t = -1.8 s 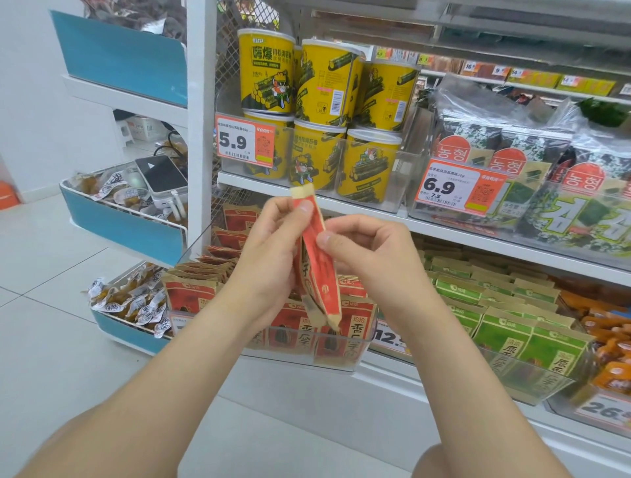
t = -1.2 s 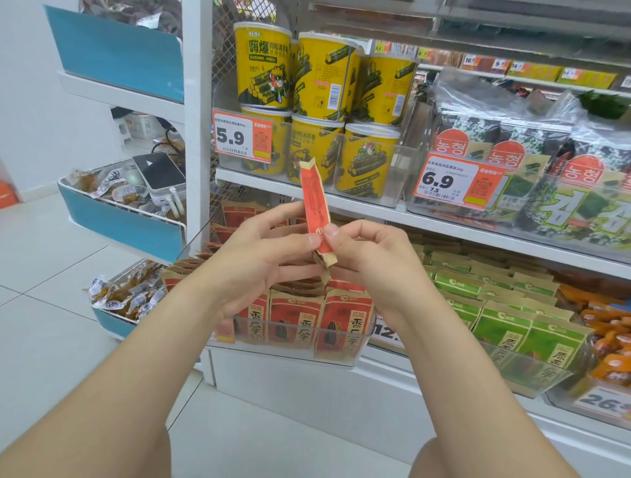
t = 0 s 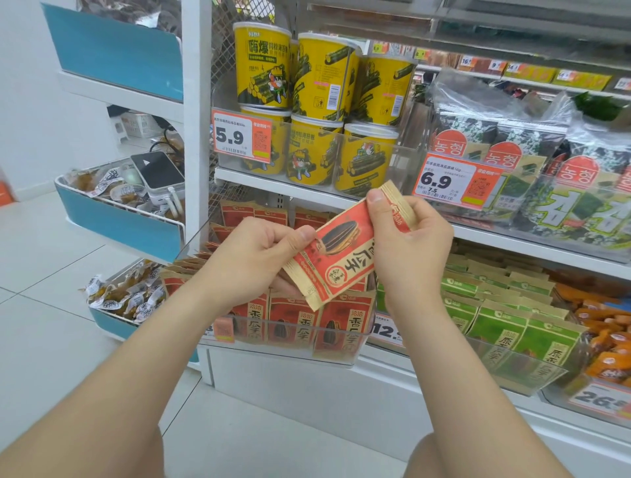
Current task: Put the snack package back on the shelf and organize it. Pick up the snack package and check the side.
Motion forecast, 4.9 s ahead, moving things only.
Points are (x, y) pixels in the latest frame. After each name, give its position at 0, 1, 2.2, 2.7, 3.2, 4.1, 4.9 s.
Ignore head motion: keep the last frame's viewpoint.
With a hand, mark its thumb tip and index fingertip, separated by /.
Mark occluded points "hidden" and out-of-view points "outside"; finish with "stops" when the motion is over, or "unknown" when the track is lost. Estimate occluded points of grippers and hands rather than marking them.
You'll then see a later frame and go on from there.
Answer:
red sunflower seed packet: (345, 246) (347, 197) (299, 221) (293, 236) hidden hidden hidden
red sunflower seed packet: hidden (307, 235) hidden hidden hidden (309, 221) (341, 264)
left hand: (313, 231)/(324, 261) (267, 229)/(272, 223) (284, 262)/(279, 260) (284, 257)/(274, 258) (285, 256)/(275, 258) (282, 244)/(281, 244) (335, 203)/(334, 208)
right hand: (376, 189)/(378, 217) (353, 201)/(373, 176) (302, 243)/(304, 227) (309, 234)/(307, 223) (305, 239)/(301, 234) (329, 208)/(330, 201) (344, 210)/(338, 218)

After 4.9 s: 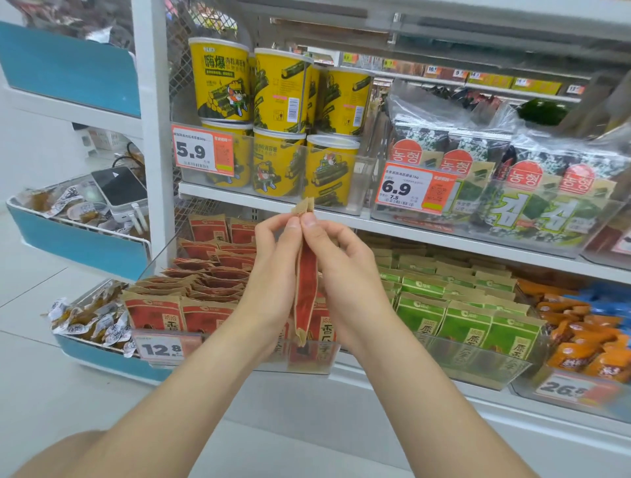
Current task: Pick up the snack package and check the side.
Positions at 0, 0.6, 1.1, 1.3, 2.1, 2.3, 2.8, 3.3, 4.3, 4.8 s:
red sunflower seed packet: (306, 276) (302, 265) (285, 226) (287, 228) (307, 236) (282, 233) (282, 253) (303, 259) stops
left hand: (295, 216)/(297, 220) (286, 212)/(306, 224) (293, 221)/(297, 212) (304, 244)/(297, 207) (295, 233)/(313, 229) (262, 221)/(293, 231) (251, 228)/(283, 236) (277, 237)/(303, 237) (287, 239)/(297, 269) (286, 244)/(301, 268)
right hand: (304, 223)/(301, 230) (308, 227)/(298, 227) (293, 242)/(295, 243) (300, 244)/(290, 263) (280, 275)/(331, 223) (300, 244)/(306, 237) (294, 275)/(293, 284) (332, 236)/(316, 244) (307, 253)/(322, 239) (309, 239)/(333, 216)

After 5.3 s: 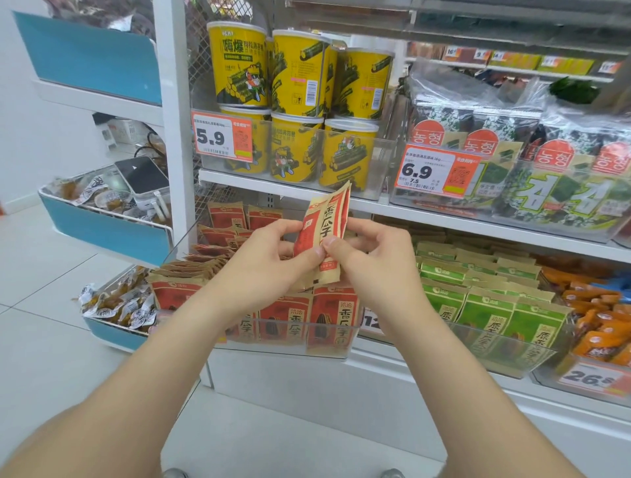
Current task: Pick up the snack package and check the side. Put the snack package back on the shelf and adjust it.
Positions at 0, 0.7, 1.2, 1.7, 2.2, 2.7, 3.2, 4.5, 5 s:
red sunflower seed packet: (323, 231) (319, 211) (323, 228) (313, 231) (320, 242) (327, 242) (310, 269) (314, 225) (293, 220)
left hand: (324, 246)/(315, 224) (320, 218)/(326, 209) (314, 224)/(331, 215) (316, 227)/(306, 204) (342, 285)/(334, 206) (313, 236)/(325, 252) (309, 215)/(323, 229) (260, 196)/(279, 197) (289, 306)/(283, 265)
right hand: (326, 235)/(327, 226) (327, 217)/(323, 193) (335, 228)/(312, 225) (330, 249)/(308, 243) (343, 215)/(319, 243) (361, 203)/(357, 211) (343, 221)/(325, 223) (340, 216)/(350, 211) (315, 222)/(307, 214)

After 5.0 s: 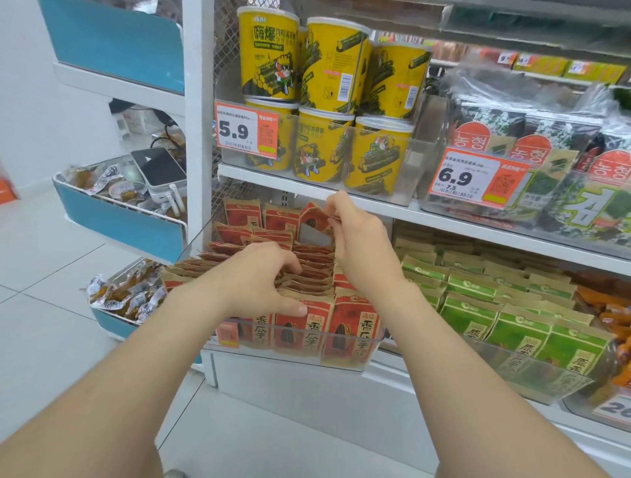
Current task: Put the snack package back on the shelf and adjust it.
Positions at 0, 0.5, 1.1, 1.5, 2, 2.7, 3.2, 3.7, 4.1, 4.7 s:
red sunflower seed packet: (317, 223) (301, 224) (303, 231) (303, 229) (321, 226) (321, 226) hidden hidden hidden hidden
red sunflower seed packet: (353, 331) (353, 331) (353, 331) (353, 331) (353, 331) (352, 317) (376, 266) (379, 300) (385, 301) (363, 255)
left hand: (309, 314)/(302, 269) (301, 309)/(297, 271) (300, 305)/(293, 274) (313, 302)/(303, 270) (308, 285)/(312, 271) (305, 274)/(307, 253) (366, 230)/(368, 223) (408, 244)/(397, 256) (387, 250)/(402, 264) (361, 234)/(367, 223)
right hand: (339, 226)/(332, 217) (327, 223)/(317, 222) (325, 242)/(324, 223) (306, 235)/(312, 227) (366, 310)/(352, 299) (357, 309)/(370, 312) (401, 237)/(404, 241) (411, 256)/(400, 262) (409, 261)/(398, 262) (371, 283)/(372, 267)

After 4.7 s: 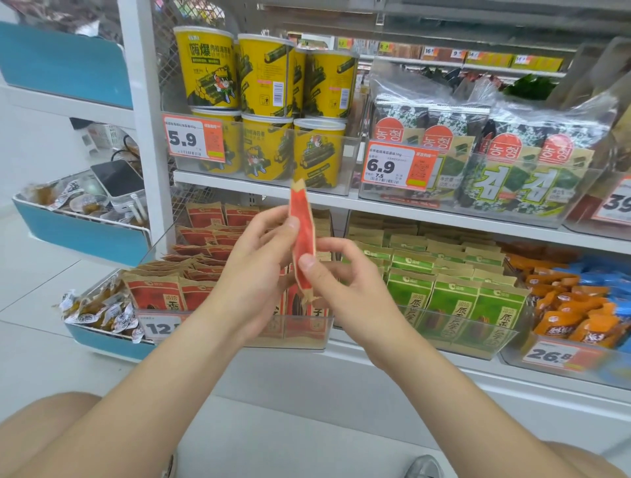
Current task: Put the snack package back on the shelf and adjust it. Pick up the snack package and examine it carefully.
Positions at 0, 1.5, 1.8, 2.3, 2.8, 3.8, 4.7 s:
red sunflower seed packet: (303, 239) (315, 274) (322, 275) (327, 284) (324, 293) (318, 275) (311, 263)
left hand: (293, 220)/(301, 211) (291, 238)/(318, 247) (295, 235)/(319, 246) (324, 253)/(315, 258) (312, 247)/(315, 263) (301, 248)/(323, 278) (319, 255)/(304, 241)
right hand: (304, 261)/(308, 249) (334, 250)/(327, 249) (338, 248)/(335, 251) (334, 249)/(323, 240) (335, 247)/(323, 261) (324, 249)/(311, 281) (328, 250)/(313, 261)

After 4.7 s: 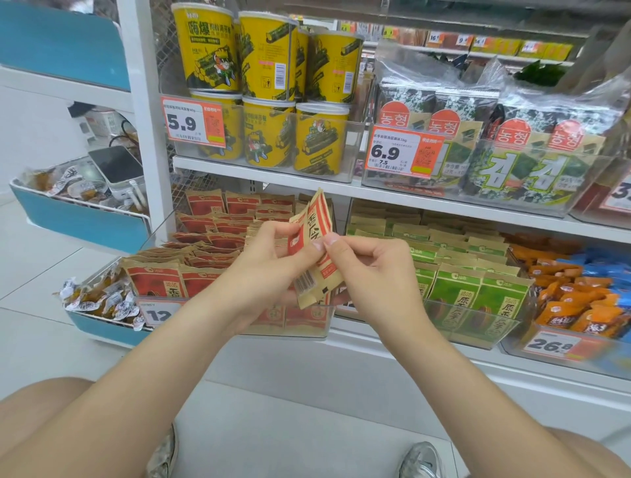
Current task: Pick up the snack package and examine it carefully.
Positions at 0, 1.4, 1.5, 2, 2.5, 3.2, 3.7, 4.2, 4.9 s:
red sunflower seed packet: (314, 250) (304, 231) (302, 229) (308, 233) (307, 225) (308, 252) (330, 245) (315, 273) (339, 223)
left hand: (321, 242)/(306, 228) (302, 254)/(307, 188) (300, 249)/(300, 182) (318, 244)/(316, 196) (321, 235)/(313, 197) (317, 219)/(329, 210) (320, 227)/(328, 263) (339, 272)/(351, 257) (282, 232)/(291, 242)
right hand: (330, 236)/(316, 248) (324, 248)/(309, 238) (327, 243)/(308, 234) (326, 250)/(316, 253) (320, 251)/(324, 253) (310, 276)/(315, 272) (343, 228)/(335, 251) (343, 216)/(340, 226) (339, 239)/(364, 184)

